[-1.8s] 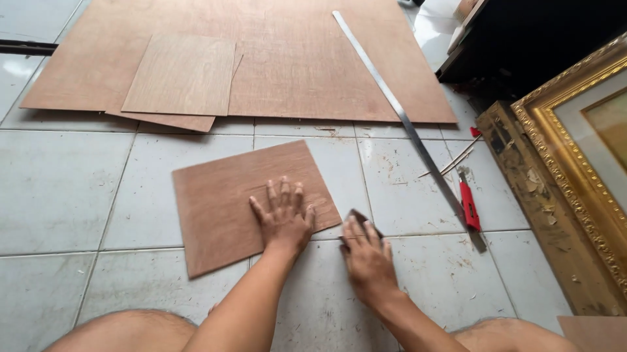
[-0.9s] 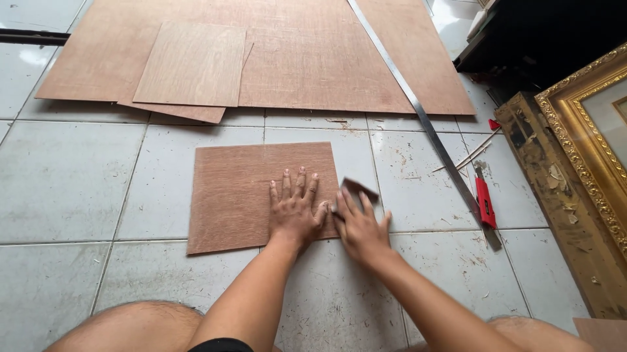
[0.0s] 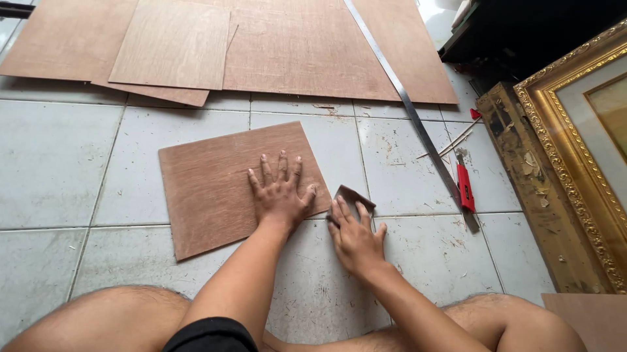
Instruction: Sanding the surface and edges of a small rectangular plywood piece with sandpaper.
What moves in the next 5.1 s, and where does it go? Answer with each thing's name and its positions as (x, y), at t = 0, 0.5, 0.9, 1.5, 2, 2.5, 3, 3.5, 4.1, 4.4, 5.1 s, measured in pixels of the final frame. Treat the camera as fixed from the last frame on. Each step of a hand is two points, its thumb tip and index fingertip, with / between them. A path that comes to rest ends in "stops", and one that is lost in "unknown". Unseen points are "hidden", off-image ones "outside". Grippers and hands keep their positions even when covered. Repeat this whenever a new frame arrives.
small reddish plywood piece: (241, 189) (247, 184) (248, 185) (251, 188) (252, 193) (256, 191) stops
dark folded sandpaper: (351, 203) (343, 183) (339, 166) (341, 164) (348, 191) (352, 201) (342, 164) (337, 143) (339, 141) (351, 178) (345, 146)
right hand: (331, 225)/(334, 206) (325, 205)/(326, 186) (319, 187)/(324, 170) (324, 183)/(327, 168) (330, 213)/(331, 196) (328, 224)/(331, 200) (321, 184)/(324, 165) (317, 162)/(320, 145) (321, 159)/(324, 144) (331, 196)/(332, 178) (326, 163)/(329, 148)

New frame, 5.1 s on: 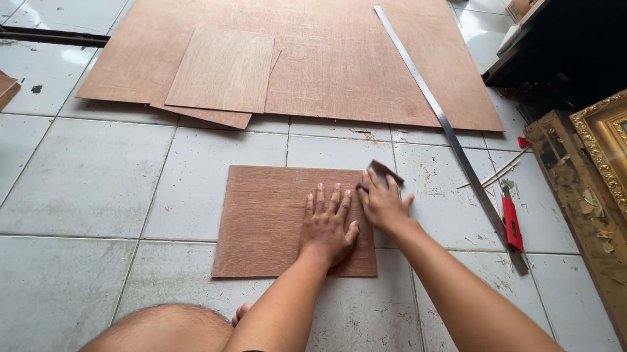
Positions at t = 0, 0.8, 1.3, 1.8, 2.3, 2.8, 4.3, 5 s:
small reddish plywood piece: (295, 220) (295, 220) (293, 219) (295, 221) (295, 220) (292, 222) (297, 207) (298, 203)
dark folded sandpaper: (382, 177) (388, 207) (384, 192) (380, 184) (376, 174) (386, 225) (379, 239) (377, 238)
left hand: (355, 225)/(348, 194) (354, 227)/(348, 194) (353, 226)/(348, 193) (352, 224)/(347, 194) (350, 217)/(346, 191) (350, 220)/(348, 192) (342, 222)/(331, 192) (341, 220)/(332, 195)
right hand: (362, 193)/(365, 177) (366, 226)/(365, 204) (361, 212)/(364, 190) (357, 205)/(360, 184) (355, 195)/(360, 176) (361, 248)/(365, 227) (351, 261)/(354, 236) (354, 258)/(352, 235)

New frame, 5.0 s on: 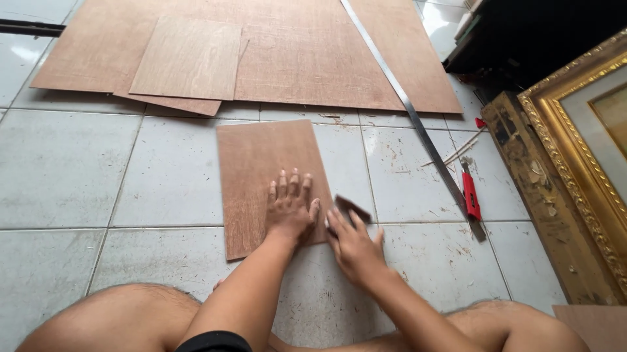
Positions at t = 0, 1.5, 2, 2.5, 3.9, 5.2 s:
small reddish plywood piece: (273, 187) (278, 199) (276, 198) (282, 195) (281, 195) (250, 192)
dark folded sandpaper: (349, 212) (348, 210) (347, 209) (334, 128) (331, 131) (331, 228)
left hand: (315, 201)/(306, 177) (311, 189)/(306, 168) (310, 185)/(305, 162) (312, 185)/(307, 162) (309, 184)/(303, 161) (282, 174)/(271, 154)
right hand: (328, 232)/(326, 212) (330, 227)/(332, 211) (326, 223)/(328, 201) (317, 138)/(320, 126) (311, 148)/(314, 134) (318, 251)/(313, 234)

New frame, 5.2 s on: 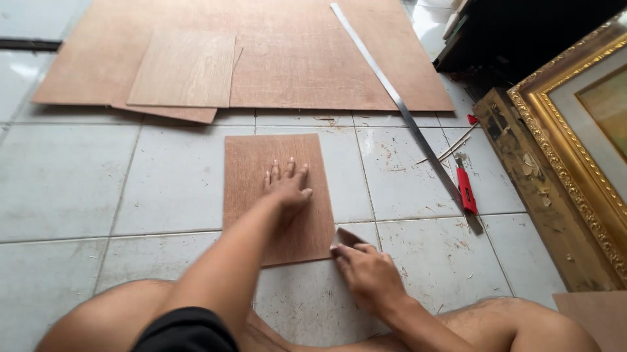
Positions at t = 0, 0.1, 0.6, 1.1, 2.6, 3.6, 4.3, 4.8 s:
small reddish plywood piece: (277, 198) (287, 206) (331, 202) (359, 161) (348, 204) (384, 222) (385, 220) (389, 220)
dark folded sandpaper: (350, 241) (371, 223) (396, 227) (390, 221) (411, 215) (424, 147) (441, 159) (467, 168)
left hand: (309, 185)/(300, 165) (313, 180)/(307, 174) (300, 196)/(269, 205) (357, 171)/(360, 142) (367, 214)/(344, 199) (376, 155)/(366, 160) (374, 159)/(367, 163) (377, 160)/(369, 164)
right hand: (335, 261)/(331, 244) (363, 238)/(360, 248) (370, 247)/(368, 225) (413, 215)/(397, 208) (405, 224)/(403, 213) (431, 177)/(420, 148) (449, 190)/(442, 160) (465, 196)/(464, 167)

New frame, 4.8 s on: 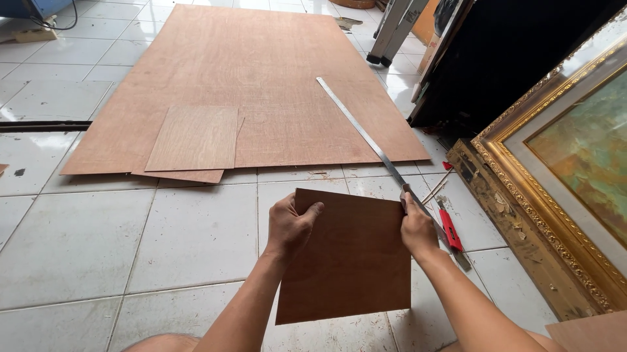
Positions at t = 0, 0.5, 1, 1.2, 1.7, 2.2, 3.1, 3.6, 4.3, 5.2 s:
small reddish plywood piece: (345, 256) (345, 258) (350, 250) (351, 250) (352, 253) (355, 245) (355, 249) (361, 247) stops
dark folded sandpaper: (407, 196) (388, 194) (386, 179) (409, 182) (403, 185) (442, 202) (405, 176) (428, 182) (400, 178) (357, 177)
right hand: (411, 220)/(404, 195) (398, 219)/(378, 195) (401, 208)/(379, 182) (413, 202)/(397, 183) (405, 209)/(383, 190) (447, 215)/(440, 199) (407, 203)/(398, 175) (440, 194)/(422, 177) (381, 204)/(368, 181) (346, 203)/(330, 174)

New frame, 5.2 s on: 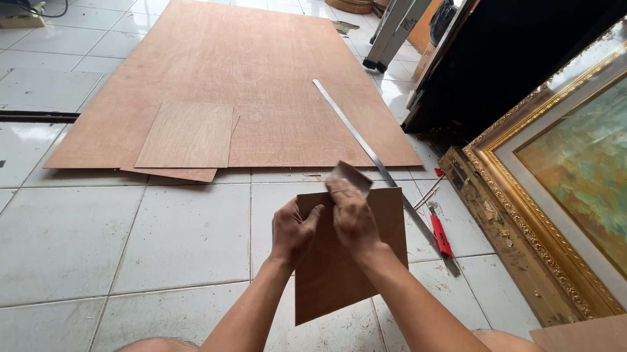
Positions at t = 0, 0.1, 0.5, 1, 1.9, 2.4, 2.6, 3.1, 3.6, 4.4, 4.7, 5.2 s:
small reddish plywood piece: (351, 252) (351, 253) (353, 253) (351, 252) (351, 250) (355, 251) (354, 250) (350, 251) (352, 247) (323, 269) (326, 265) (327, 262)
dark folded sandpaper: (350, 180) (313, 182) (333, 180) (321, 180) (348, 176) (384, 175) (387, 179) (411, 188) (417, 189) (360, 185) (360, 172) (361, 176)
left hand: (319, 208)/(315, 216) (317, 214)/(314, 218) (319, 214)/(313, 219) (316, 214)/(313, 219) (324, 207)/(319, 216) (333, 209)/(323, 218) (331, 210)/(322, 218) (326, 209)/(321, 217) (320, 211)/(315, 211) (322, 210)/(324, 198) (321, 204)/(326, 196) (314, 202)/(318, 195)
right hand: (338, 205)/(323, 176) (318, 212)/(299, 187) (318, 209)/(299, 186) (327, 214)/(305, 187) (351, 210)/(329, 184) (372, 207)/(357, 184) (382, 207)/(378, 175) (399, 204)/(396, 180) (417, 201)/(413, 187) (358, 206)/(354, 183) (359, 201)/(350, 172) (368, 194)/(348, 172)

